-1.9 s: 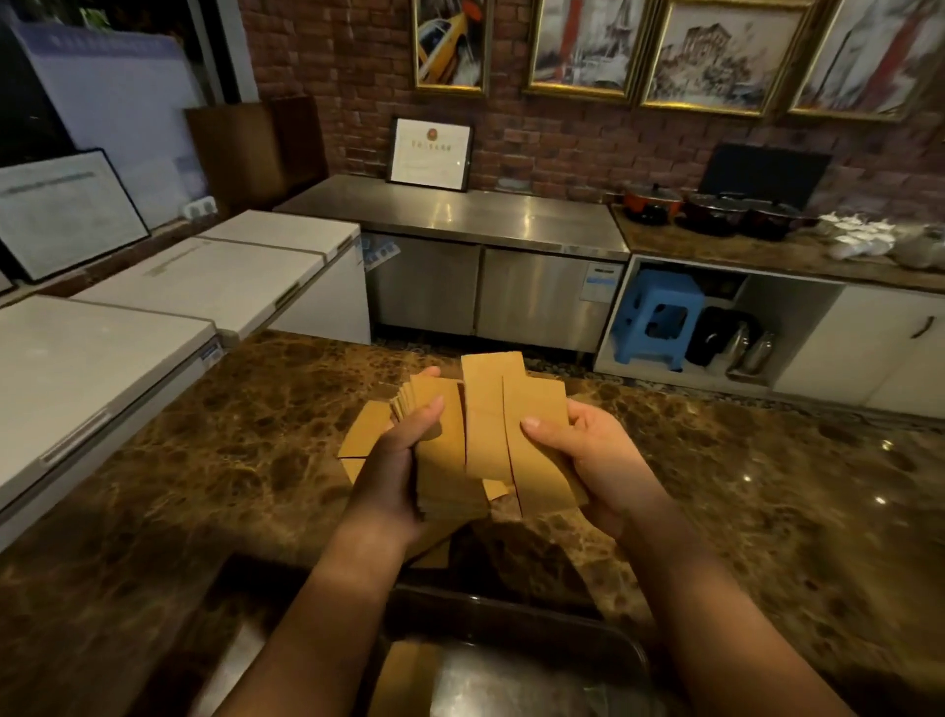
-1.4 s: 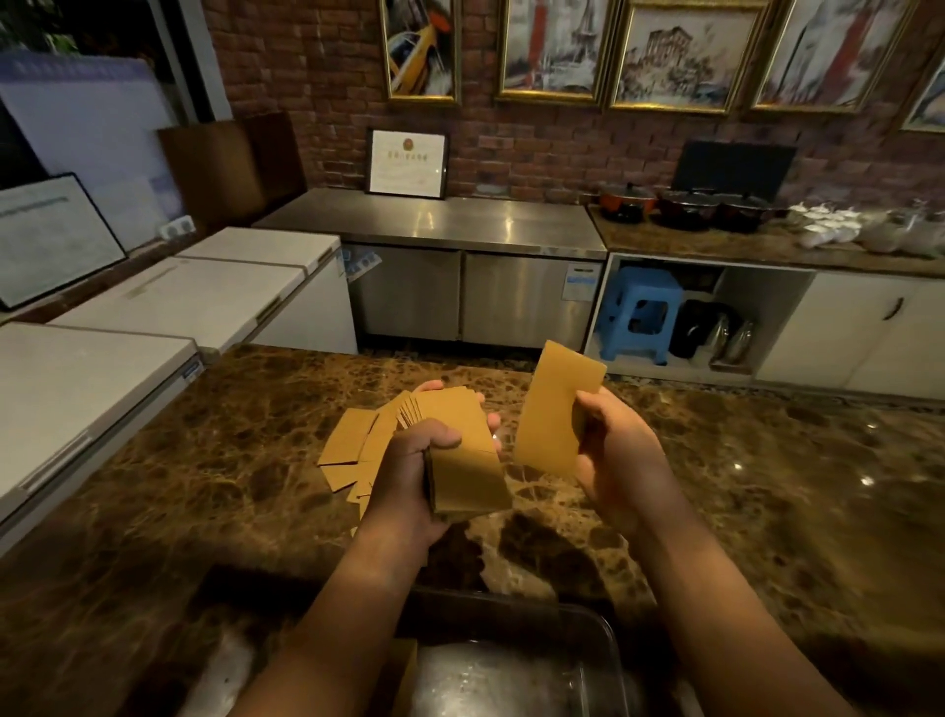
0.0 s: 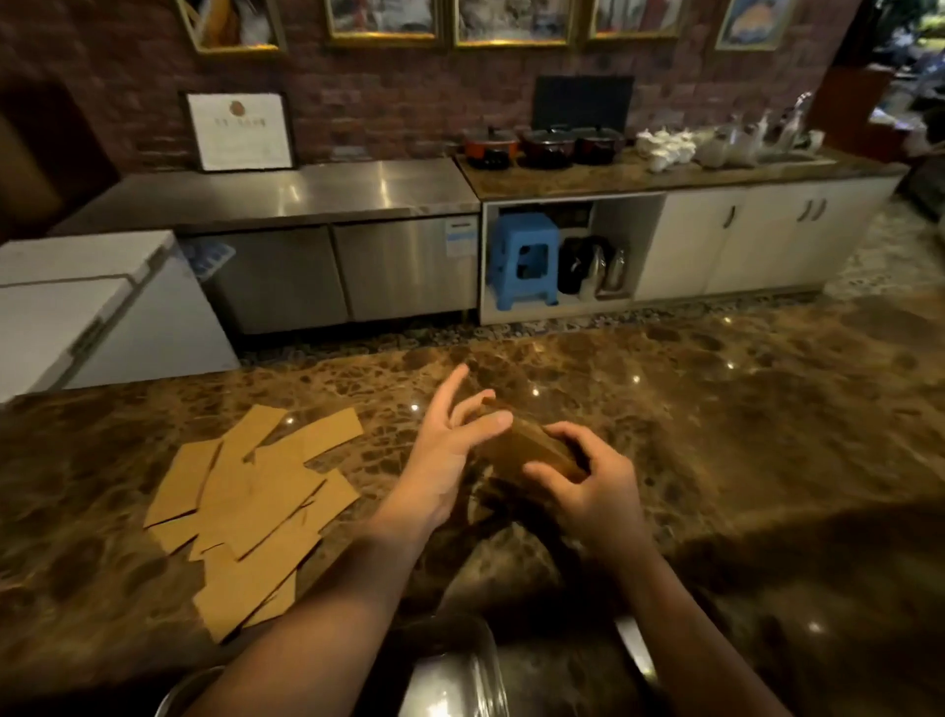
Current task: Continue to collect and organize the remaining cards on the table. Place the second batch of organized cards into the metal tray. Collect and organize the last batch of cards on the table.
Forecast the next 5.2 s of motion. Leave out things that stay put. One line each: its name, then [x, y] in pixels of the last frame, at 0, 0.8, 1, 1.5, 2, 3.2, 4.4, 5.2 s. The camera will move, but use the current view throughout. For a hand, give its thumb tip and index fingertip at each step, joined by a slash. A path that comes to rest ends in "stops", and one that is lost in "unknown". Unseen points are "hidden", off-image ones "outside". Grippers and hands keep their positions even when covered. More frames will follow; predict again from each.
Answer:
stack of brown cardboard cards: [529, 448] [536, 479] [538, 483] [550, 458] [301, 629] outside outside outside
batch of loose brown cardboard cards: [254, 510] [254, 510] [254, 510] [254, 510] [254, 510] [254, 510] [294, 481] [321, 469]
left hand: [512, 413]/[483, 369] [502, 433]/[528, 442] [508, 440]/[533, 450] [535, 434]/[526, 396] [292, 622]/[284, 524] [140, 712]/[150, 711] [277, 479]/[232, 434] [220, 416]/[227, 412]
right hand: [526, 466]/[541, 429] [580, 456]/[567, 445] [582, 458]/[566, 450] [548, 489]/[568, 445] [294, 692]/[313, 583] outside/[362, 713] [317, 471]/[316, 449] [342, 455]/[338, 432]

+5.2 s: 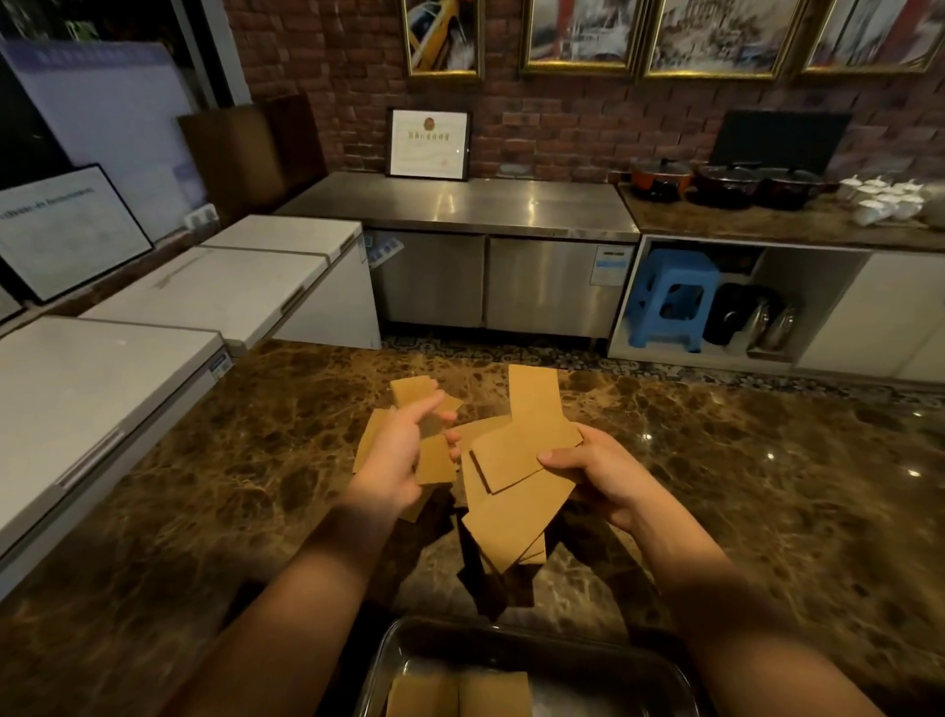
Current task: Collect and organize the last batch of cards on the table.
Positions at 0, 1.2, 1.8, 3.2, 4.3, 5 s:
batch of loose brown cardboard cards: [502, 466] [506, 442] [497, 433] [518, 436] [519, 450] [506, 472]
left hand: [447, 397]/[447, 394] [417, 358]/[453, 358] [417, 363]/[417, 328] [457, 383]/[442, 346] [501, 446]/[498, 384] [491, 447]/[511, 388]
right hand: [538, 460]/[530, 437] [540, 453]/[544, 416] [547, 435]/[570, 374] [575, 436]/[571, 397] [572, 434]/[567, 390] [516, 448]/[509, 408]

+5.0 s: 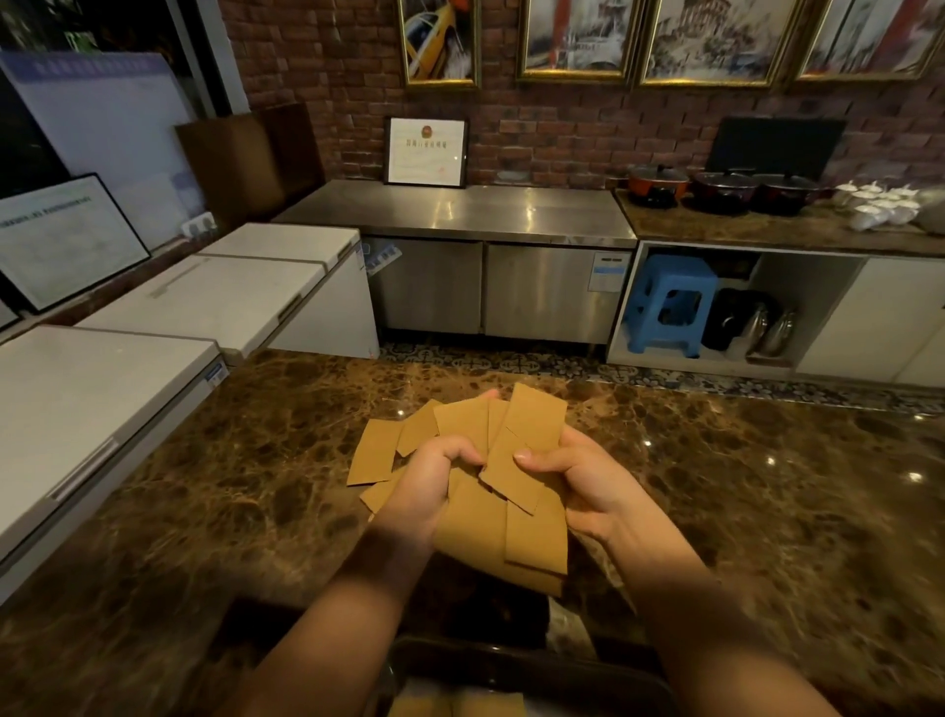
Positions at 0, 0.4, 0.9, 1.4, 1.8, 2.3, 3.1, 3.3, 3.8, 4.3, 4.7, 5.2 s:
batch of loose brown cardboard cards: [502, 485] [494, 483] [481, 465] [500, 460] [490, 446] [490, 462] [475, 441] [494, 456] [488, 449] [473, 450] [444, 412] [474, 469]
left hand: [486, 460]/[507, 399] [488, 428]/[478, 388] [447, 409]/[430, 368] [476, 450]/[484, 389] [395, 383]/[441, 382] [458, 393]/[456, 377] [451, 415]/[440, 378] [484, 424]/[455, 372] [455, 417]/[471, 382] [475, 391]/[481, 406] [435, 390]/[407, 359] [467, 377]/[503, 401]
right hand: [512, 460]/[504, 419] [494, 436]/[496, 421] [497, 499]/[496, 427] [543, 447]/[541, 404] [544, 430]/[548, 403] [519, 456]/[546, 383] [555, 434]/[537, 410] [532, 441]/[513, 409] [549, 431]/[537, 400] [542, 452]/[557, 431] [556, 430]/[546, 406] [525, 429]/[514, 414]

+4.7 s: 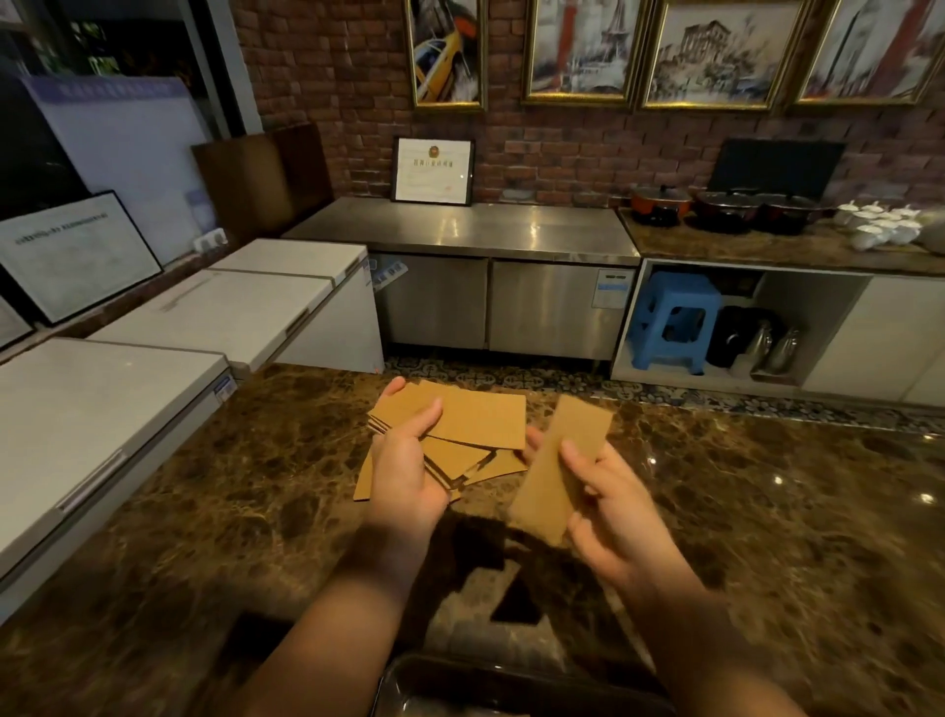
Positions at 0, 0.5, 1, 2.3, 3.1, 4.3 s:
batch of loose brown cardboard cards: [450, 429] [481, 486] [464, 483] [365, 534] [329, 537] [463, 489]
left hand: [443, 407]/[414, 376] [474, 395]/[510, 419] [484, 453]/[491, 422] [351, 483]/[369, 487] [315, 488]/[325, 482] [473, 465]/[482, 402]
right hand: [561, 448]/[551, 424] [532, 447]/[521, 432] [558, 436]/[557, 403] [496, 463]/[489, 431] [427, 528]/[413, 486] [555, 509]/[493, 485]

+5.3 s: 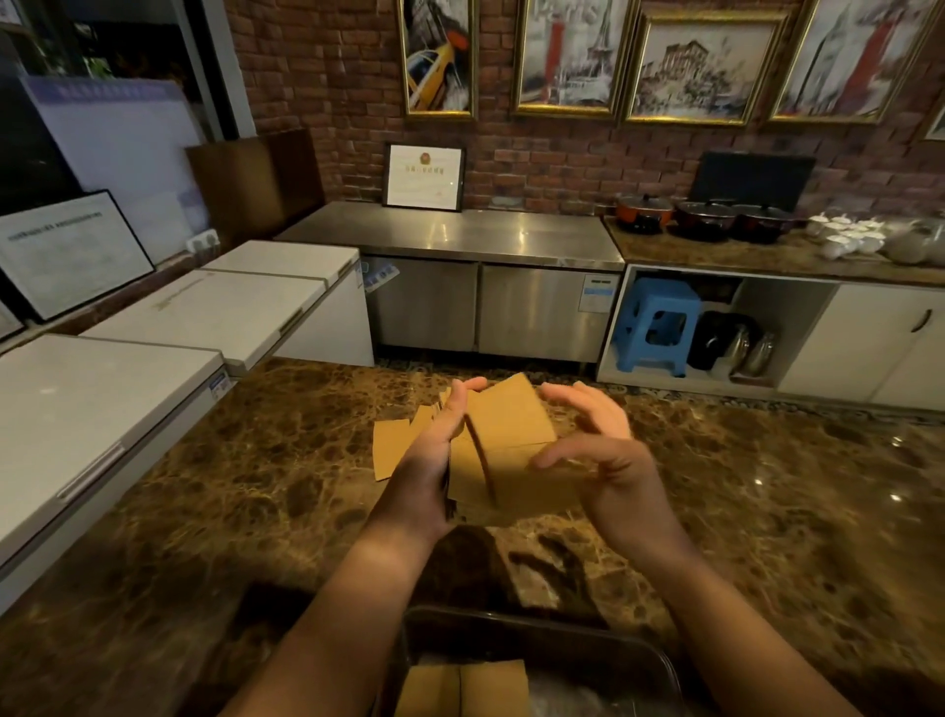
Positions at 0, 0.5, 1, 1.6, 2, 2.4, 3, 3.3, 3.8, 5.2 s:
batch of loose brown cardboard cards: [495, 451] [579, 440] [527, 434] [353, 485] [346, 500] [318, 494] [312, 495] [302, 486] [276, 501] [485, 478]
left hand: [464, 384]/[495, 383] [589, 409]/[582, 371] [541, 413]/[528, 377] [327, 431]/[347, 437] [324, 453]/[353, 463] [294, 448]/[317, 454] [286, 453]/[287, 454] [276, 448]/[278, 450] [245, 464]/[254, 462] [492, 453]/[504, 409]
right hand: [549, 466]/[527, 458] [588, 460]/[564, 442] [531, 451]/[512, 445] [440, 509]/[447, 461] [426, 435]/[426, 437] [377, 451]/[396, 427] [378, 460]/[406, 444] [389, 444]/[408, 428] [350, 469]/[362, 452] [542, 511]/[513, 465]

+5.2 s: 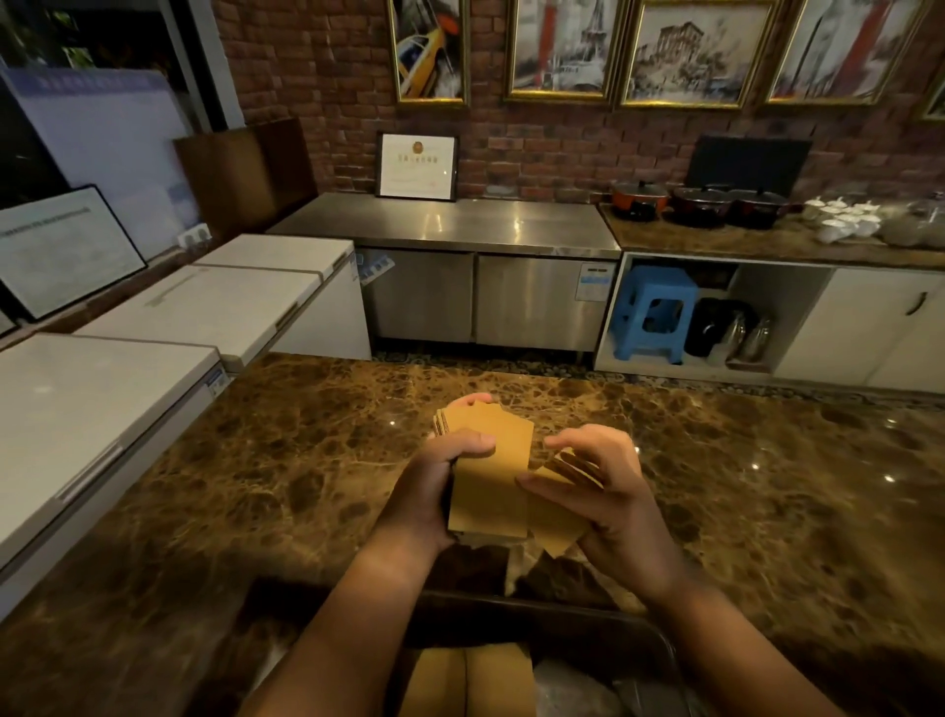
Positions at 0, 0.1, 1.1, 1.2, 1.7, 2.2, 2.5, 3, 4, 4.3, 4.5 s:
batch of loose brown cardboard cards: [487, 470] [497, 475] [474, 465] [473, 469] [496, 521] [457, 493] [464, 486] [470, 490] [511, 478] [518, 468] [538, 432]
left hand: [494, 445]/[505, 401] [496, 432]/[502, 404] [445, 406]/[443, 391] [445, 408]/[445, 394] [514, 465]/[534, 471] [454, 437]/[469, 424] [436, 416]/[464, 409] [451, 419]/[477, 416] [483, 414]/[508, 406] [516, 431]/[514, 398] [535, 404]/[523, 368]
right hand: [545, 502]/[516, 458] [544, 491]/[515, 456] [548, 482]/[546, 438] [548, 481]/[546, 445] [509, 441]/[522, 423] [548, 449]/[540, 439] [544, 458]/[534, 445] [563, 446]/[561, 419] [552, 512]/[537, 500] [575, 530]/[527, 463] [587, 438]/[569, 416]

